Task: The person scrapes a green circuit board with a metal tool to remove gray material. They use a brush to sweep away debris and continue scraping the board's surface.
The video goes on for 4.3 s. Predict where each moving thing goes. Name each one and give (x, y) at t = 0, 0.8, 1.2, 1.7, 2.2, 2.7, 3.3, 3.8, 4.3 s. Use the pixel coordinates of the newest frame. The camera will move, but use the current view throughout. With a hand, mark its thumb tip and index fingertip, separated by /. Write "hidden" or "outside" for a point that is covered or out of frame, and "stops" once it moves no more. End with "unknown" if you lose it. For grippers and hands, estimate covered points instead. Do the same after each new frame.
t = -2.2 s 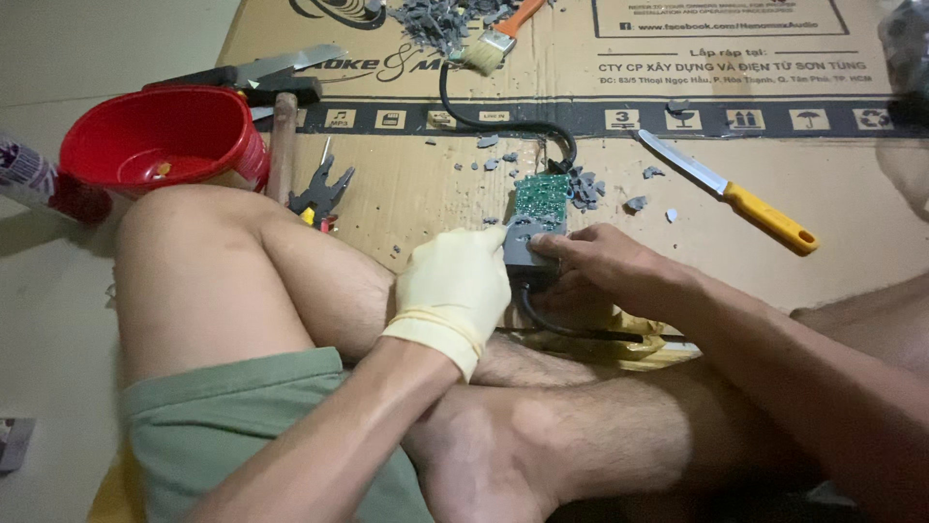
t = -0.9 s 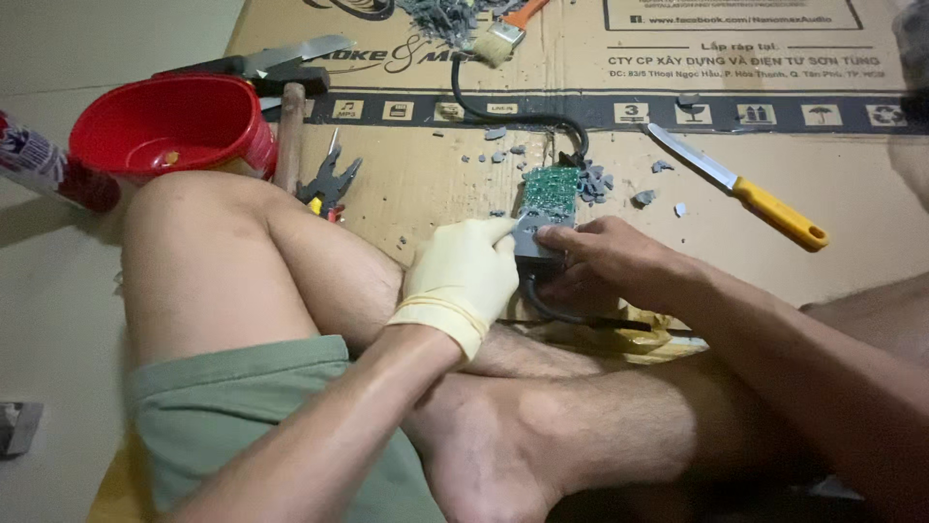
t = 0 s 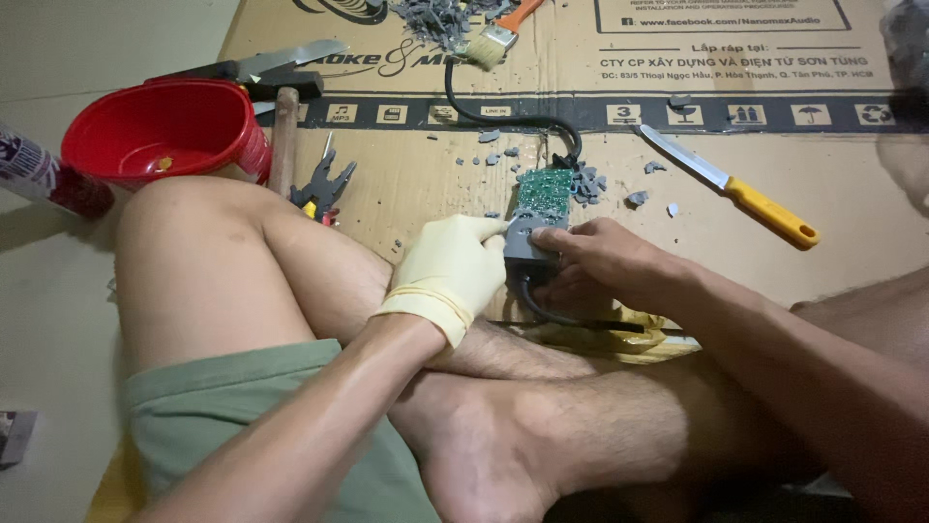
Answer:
left hand: (496, 238)/(512, 230) (486, 241)/(493, 254) (504, 234)/(523, 225) (506, 240)/(521, 234) (511, 236)/(516, 240) (510, 212)/(513, 229) (507, 225)/(523, 217) (511, 229)/(524, 225) (506, 235)/(520, 227)

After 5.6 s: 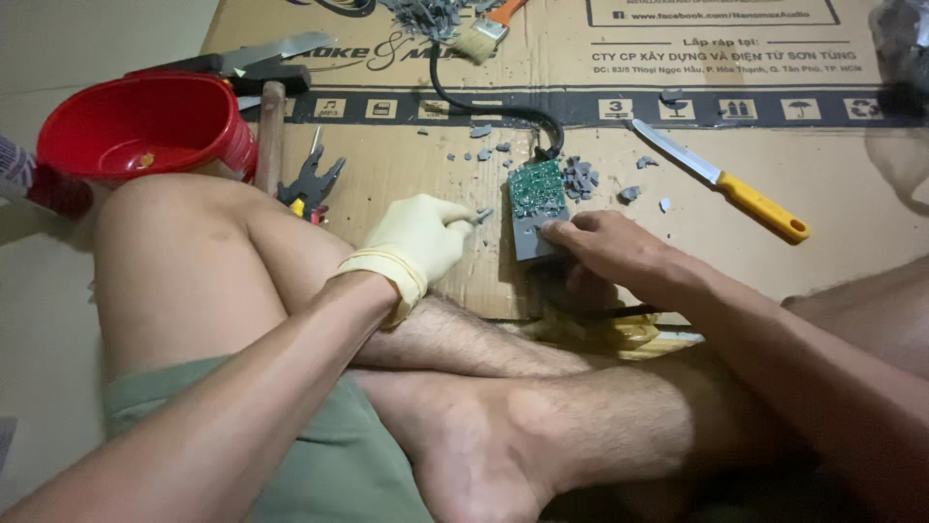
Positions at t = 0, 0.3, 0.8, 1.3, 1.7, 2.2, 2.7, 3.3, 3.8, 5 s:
green circuit board in gray casing with black cables: (540, 211) (533, 209) (547, 204) (559, 197) (559, 197) (559, 197) (551, 188) (569, 174) stops
yellow-handled knife: (720, 179) (720, 179) (720, 179) (717, 181) (677, 198) (589, 141) (493, 178) (493, 192) (514, 194) (507, 201)
small screwdriver with clear amber handle: (475, 219) (485, 220) (454, 184) (441, 183) stops
left hand: (467, 227)/(478, 220) (484, 227)/(497, 217) (452, 195)/(463, 183) (461, 207)/(445, 213) (466, 207)/(451, 211) (551, 238)/(549, 143) (509, 179)/(518, 218) (515, 187)/(504, 214) (520, 178)/(505, 203) (525, 190)/(507, 219)
right hand: (535, 228)/(554, 248) (535, 225)/(551, 245) (555, 217)/(579, 231) (678, 188)/(687, 166) (665, 186)/(671, 193) (578, 148)/(572, 153) (545, 231)/(600, 190) (555, 217)/(609, 182) stops

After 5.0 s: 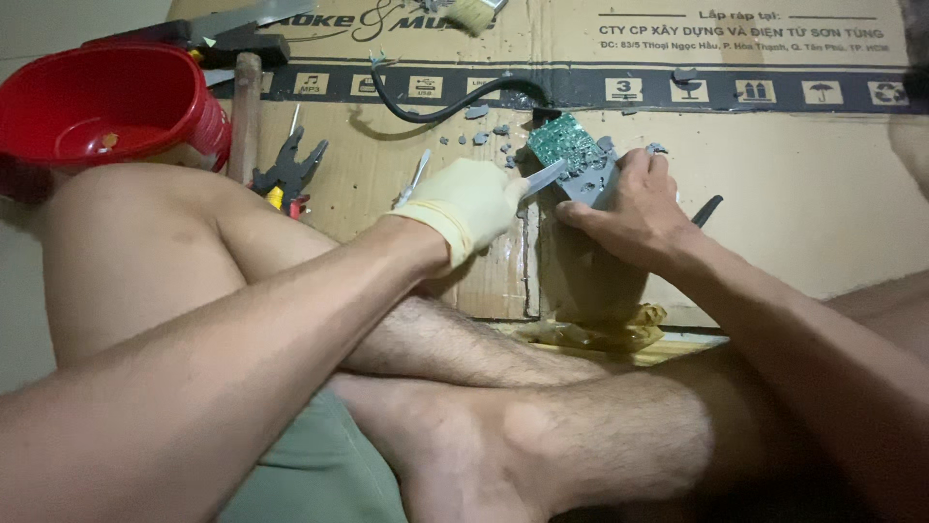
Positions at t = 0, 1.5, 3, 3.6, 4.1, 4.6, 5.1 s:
green circuit board in gray casing with black cables: (575, 160) (578, 163) (579, 163) (579, 165) (581, 162) (563, 182) (563, 176)
yellow-handled knife: (508, 195) (472, 207) (491, 202) (488, 200) (488, 180) (509, 195) (374, 133)
left hand: (527, 180)/(507, 210) (494, 200)/(482, 205) (517, 195)/(502, 208) (502, 194)/(495, 201) (500, 177)/(482, 186) (527, 188)/(503, 201) (383, 168)/(360, 123)
right hand: (561, 208)/(623, 172) (562, 210)/(625, 171) (560, 210)/(622, 171) (559, 210)/(623, 170) (562, 210)/(624, 169) (552, 225)/(603, 183) (564, 216)/(606, 160)

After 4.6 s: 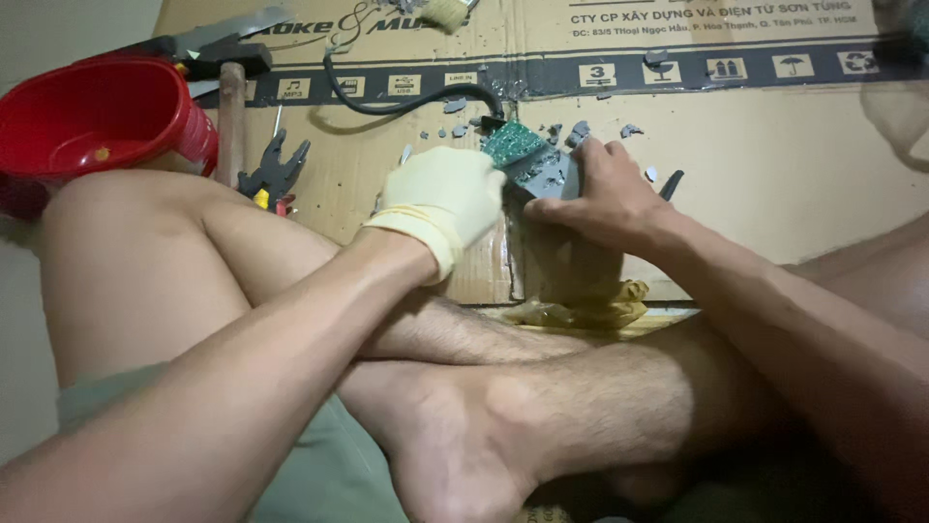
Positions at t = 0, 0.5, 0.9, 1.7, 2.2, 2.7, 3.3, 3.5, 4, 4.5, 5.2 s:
green circuit board in gray casing with black cables: (533, 163) (534, 156) (536, 154) (540, 177) (532, 174) (536, 178) (533, 175) (530, 172) (531, 176) stops
yellow-handled knife: (482, 179) (348, 131) (373, 162) (376, 182) stops
left hand: (500, 172)/(480, 189) (362, 165)/(337, 123) (406, 191)/(404, 185) (521, 185)/(520, 193) (514, 195)/(523, 205) (505, 176)/(501, 183) (505, 190)/(509, 194) (498, 191)/(513, 198) (510, 182)/(517, 182) (512, 182)/(510, 179) (513, 176)/(506, 180)
right hand: (530, 209)/(577, 165) (540, 199)/(579, 142) (545, 202)/(557, 152) (543, 219)/(575, 167) stops

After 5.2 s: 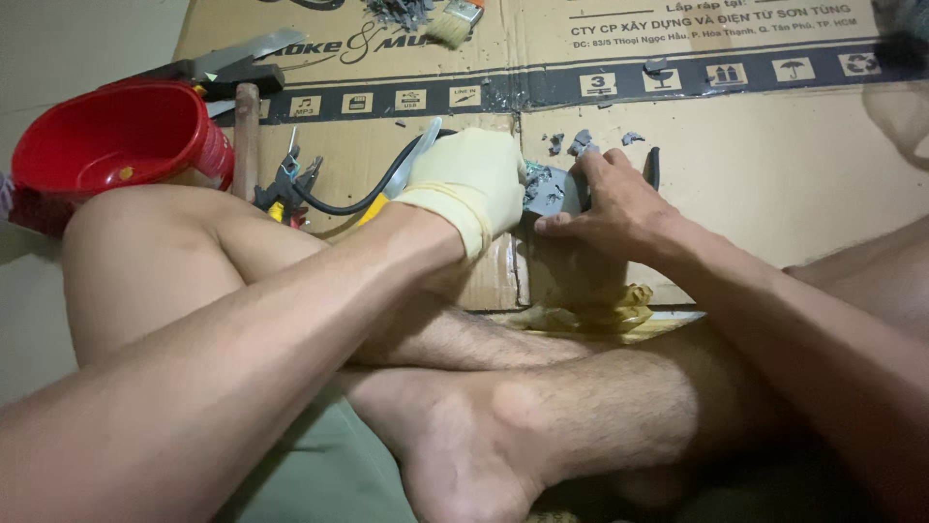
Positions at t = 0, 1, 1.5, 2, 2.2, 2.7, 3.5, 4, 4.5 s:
green circuit board in gray casing with black cables: (540, 187) (525, 180) (527, 183) (527, 192) (534, 191) (532, 181) (523, 180) stops
small screwdriver with clear amber handle: hidden (521, 187) (517, 187) hidden hidden hidden (495, 186) (524, 204) hidden
left hand: (515, 185)/(509, 189) (515, 198)/(518, 203) (505, 190)/(518, 196) (493, 158)/(477, 180) (509, 162)/(501, 175) (498, 190)/(504, 196) (489, 195)/(495, 195) (512, 212)/(531, 206) (520, 230)/(522, 240)
right hand: (541, 221)/(576, 176) (538, 219)/(576, 175) (536, 220)/(576, 175) (540, 223)/(576, 180) (541, 221)/(575, 177) (537, 222)/(574, 180) (524, 209)/(570, 175) (536, 234)/(587, 194) (541, 233)/(575, 190)

